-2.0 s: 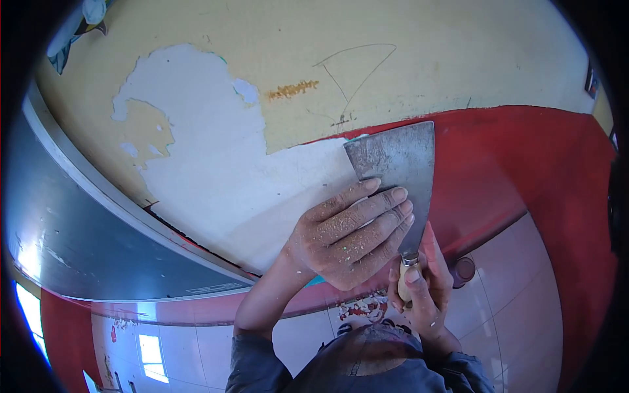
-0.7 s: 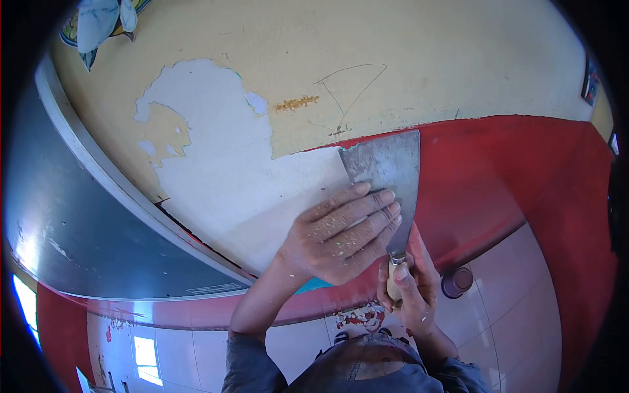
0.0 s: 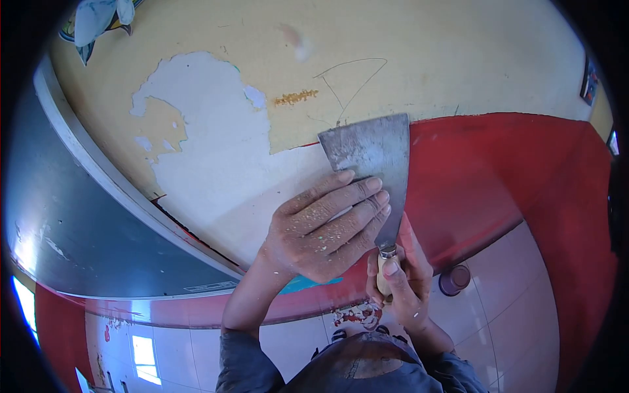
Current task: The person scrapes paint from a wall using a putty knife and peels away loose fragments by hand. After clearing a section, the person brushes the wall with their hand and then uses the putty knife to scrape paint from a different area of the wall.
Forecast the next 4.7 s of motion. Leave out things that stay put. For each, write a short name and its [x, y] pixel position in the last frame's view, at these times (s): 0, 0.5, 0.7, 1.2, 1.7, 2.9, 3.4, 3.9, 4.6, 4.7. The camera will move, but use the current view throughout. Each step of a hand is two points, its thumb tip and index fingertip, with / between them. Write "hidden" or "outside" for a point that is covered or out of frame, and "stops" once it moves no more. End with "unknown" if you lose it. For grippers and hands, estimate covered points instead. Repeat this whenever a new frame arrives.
metal putty knife with wooden handle: [379, 192] [375, 205] [380, 199] [385, 202] [416, 249] [399, 228] [371, 260] [371, 260] [385, 244] [379, 256]
left hand: [360, 233]/[379, 212] [370, 248]/[375, 222] [371, 242]/[380, 218] [376, 241]/[384, 220] [349, 189]/[338, 137] [380, 232]/[395, 221] [353, 266]/[369, 255] [352, 262]/[373, 249] [364, 253]/[383, 240] [361, 257]/[380, 247]
right hand: [389, 265]/[396, 213] [383, 270]/[390, 220] [389, 270]/[398, 218] [392, 272]/[401, 221] [416, 287]/[418, 256] [395, 279]/[406, 240] [361, 305]/[373, 268] [363, 298]/[372, 264] [377, 289]/[384, 253] [375, 294]/[381, 260]

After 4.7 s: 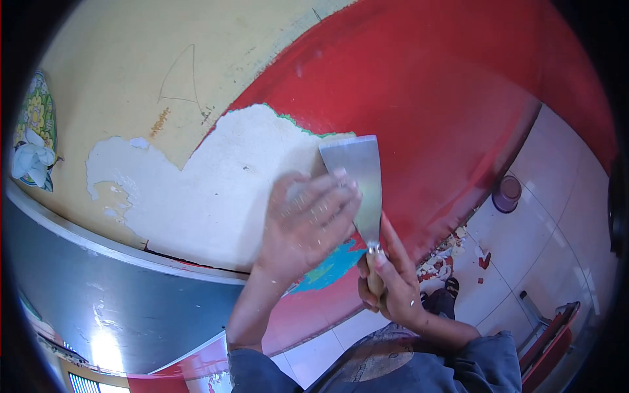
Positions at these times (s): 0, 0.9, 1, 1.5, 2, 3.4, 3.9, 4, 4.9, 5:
metal putty knife with wooden handle: [364, 206] [356, 202] [352, 199] [350, 175] [348, 187] [345, 207] [341, 191] [342, 201] [343, 186] [336, 171]
left hand: [344, 217]/[353, 197] [335, 214]/[343, 193] [331, 213]/[339, 191] [325, 194]/[336, 170] [325, 204]/[334, 181] [313, 206]/[330, 188] [315, 199]/[323, 177] [316, 202]/[324, 182] [315, 191]/[321, 166] [310, 186]/[316, 160]
right hand: [378, 250]/[376, 209] [370, 252]/[370, 209] [367, 249]/[367, 206] [368, 237]/[366, 189] [365, 243]/[365, 196] [360, 258]/[361, 206] [358, 248]/[357, 195] [359, 250]/[358, 199] [365, 238]/[362, 185] [364, 232]/[362, 178]

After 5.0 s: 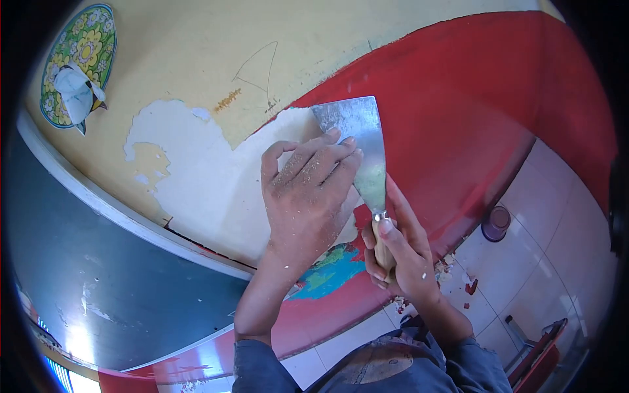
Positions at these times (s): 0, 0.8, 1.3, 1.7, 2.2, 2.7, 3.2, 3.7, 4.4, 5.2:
metal putty knife with wooden handle: [368, 173] [381, 177] [372, 162] [383, 168] [375, 146] [376, 155] [379, 143] [441, 179] [450, 207] [461, 232]
left hand: [345, 184]/[356, 161] [358, 184]/[365, 160] [354, 178]/[363, 156] [358, 176]/[364, 153] [356, 165]/[360, 145] [352, 166]/[355, 148] [303, 156]/[286, 130] [376, 266]/[381, 248] [384, 288]/[382, 272] [368, 274]/[346, 271]
right hand: [387, 225]/[383, 184] [400, 220]/[395, 180] [396, 214]/[392, 173] [403, 212]/[398, 168] [404, 202]/[400, 158] [406, 201]/[397, 155] [405, 189]/[400, 142] [455, 213]/[451, 180] [466, 232]/[457, 205] [475, 253]/[468, 226]

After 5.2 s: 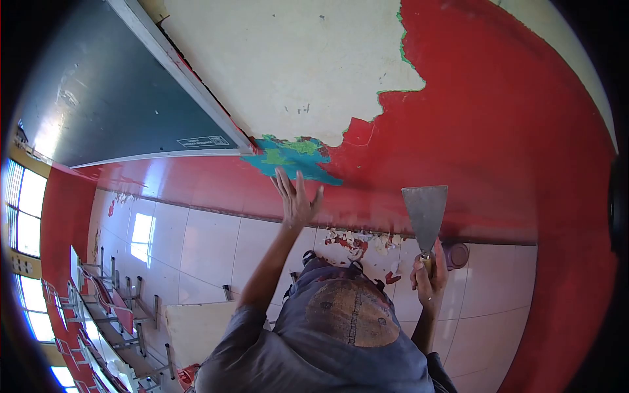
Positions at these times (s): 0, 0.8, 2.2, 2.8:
metal putty knife with wooden handle: [426, 233] [390, 259] [240, 360] hidden
left hand: [324, 189]/[307, 171] [319, 194]/[339, 185] [300, 220]/[318, 206] [305, 190]/[331, 177]
right hand: [420, 262]/[436, 236] [368, 274]/[394, 269] [226, 347]/[229, 356] [314, 338]/[322, 337]

